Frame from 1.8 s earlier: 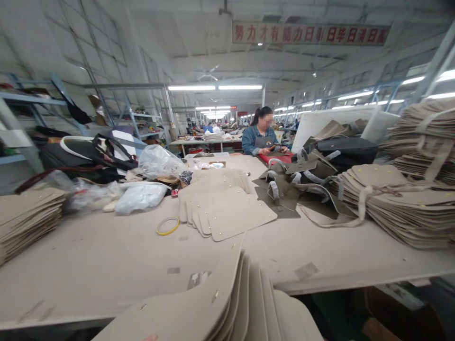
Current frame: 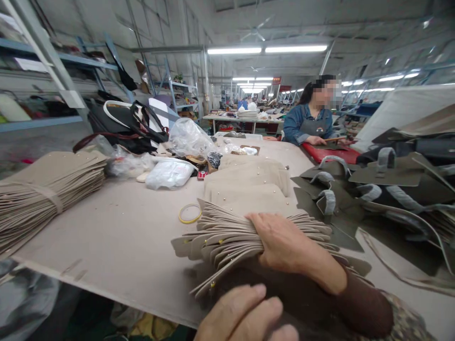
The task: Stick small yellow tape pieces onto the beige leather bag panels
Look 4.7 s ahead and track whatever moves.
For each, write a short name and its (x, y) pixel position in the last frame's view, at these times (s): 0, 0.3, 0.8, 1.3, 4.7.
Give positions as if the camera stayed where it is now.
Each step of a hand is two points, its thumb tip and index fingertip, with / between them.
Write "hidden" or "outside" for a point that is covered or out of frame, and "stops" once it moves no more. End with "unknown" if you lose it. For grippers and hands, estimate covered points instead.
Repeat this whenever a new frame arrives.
large stack of beige leather panels: (249, 251) (263, 250) (267, 249) (251, 250) hidden
small pile of studded beige panels: (250, 196) (250, 196) (250, 196) (250, 196) (252, 208)
left hand: (266, 335)/(270, 300) (242, 249)/(258, 221) (232, 257)/(259, 224) (228, 255)/(257, 224) unknown
right hand: (263, 249)/(248, 224) (282, 264)/(274, 223) (355, 235)/(327, 218) (414, 263)/(370, 233) (262, 219)/(252, 202)

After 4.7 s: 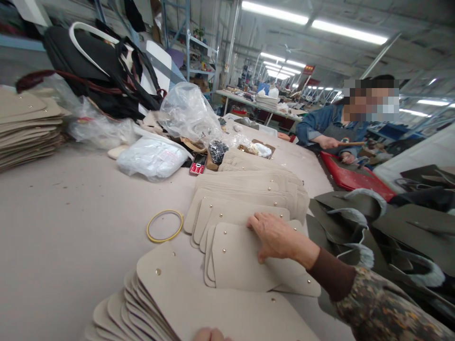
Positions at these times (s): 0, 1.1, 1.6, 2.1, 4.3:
small pile of studded beige panels: (255, 258) (251, 235) (240, 225) (243, 207) (259, 219)
right hand: (260, 262)/(252, 230) (250, 229)/(252, 223) (242, 253)/(237, 245) (240, 235)/(240, 237) outside/(284, 333)

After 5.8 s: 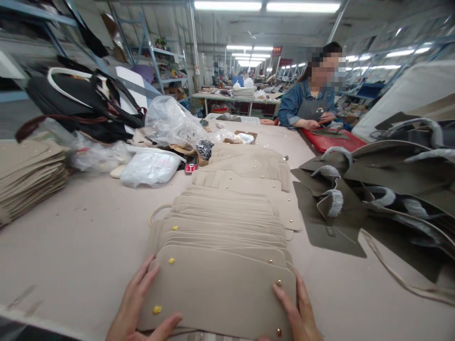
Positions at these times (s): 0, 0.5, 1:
large stack of beige leather panels: (217, 267) (218, 245) (220, 228)

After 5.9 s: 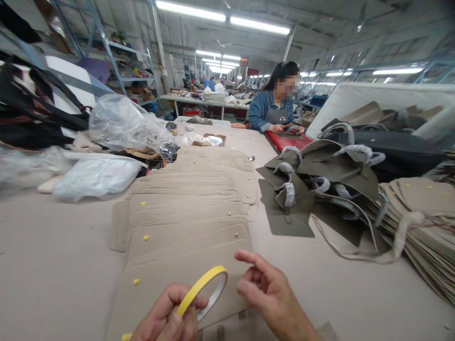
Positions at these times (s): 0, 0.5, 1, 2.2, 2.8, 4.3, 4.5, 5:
yellow tape roll: hidden (234, 309) (250, 324) (231, 293) (222, 295) (209, 286) stops
right hand: (239, 280)/(237, 257) (243, 309)/(231, 304) outside/(260, 329) (261, 323)/(249, 307) (254, 324)/(248, 332) (248, 287)/(249, 297) (248, 285)/(247, 294) (254, 302)/(248, 305)

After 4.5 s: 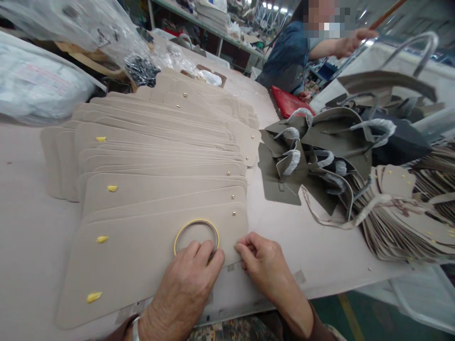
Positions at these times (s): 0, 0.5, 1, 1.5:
right hand: (239, 244)/(237, 251) (246, 259)/(239, 261) (250, 246)/(243, 247) (250, 250)/(243, 252)

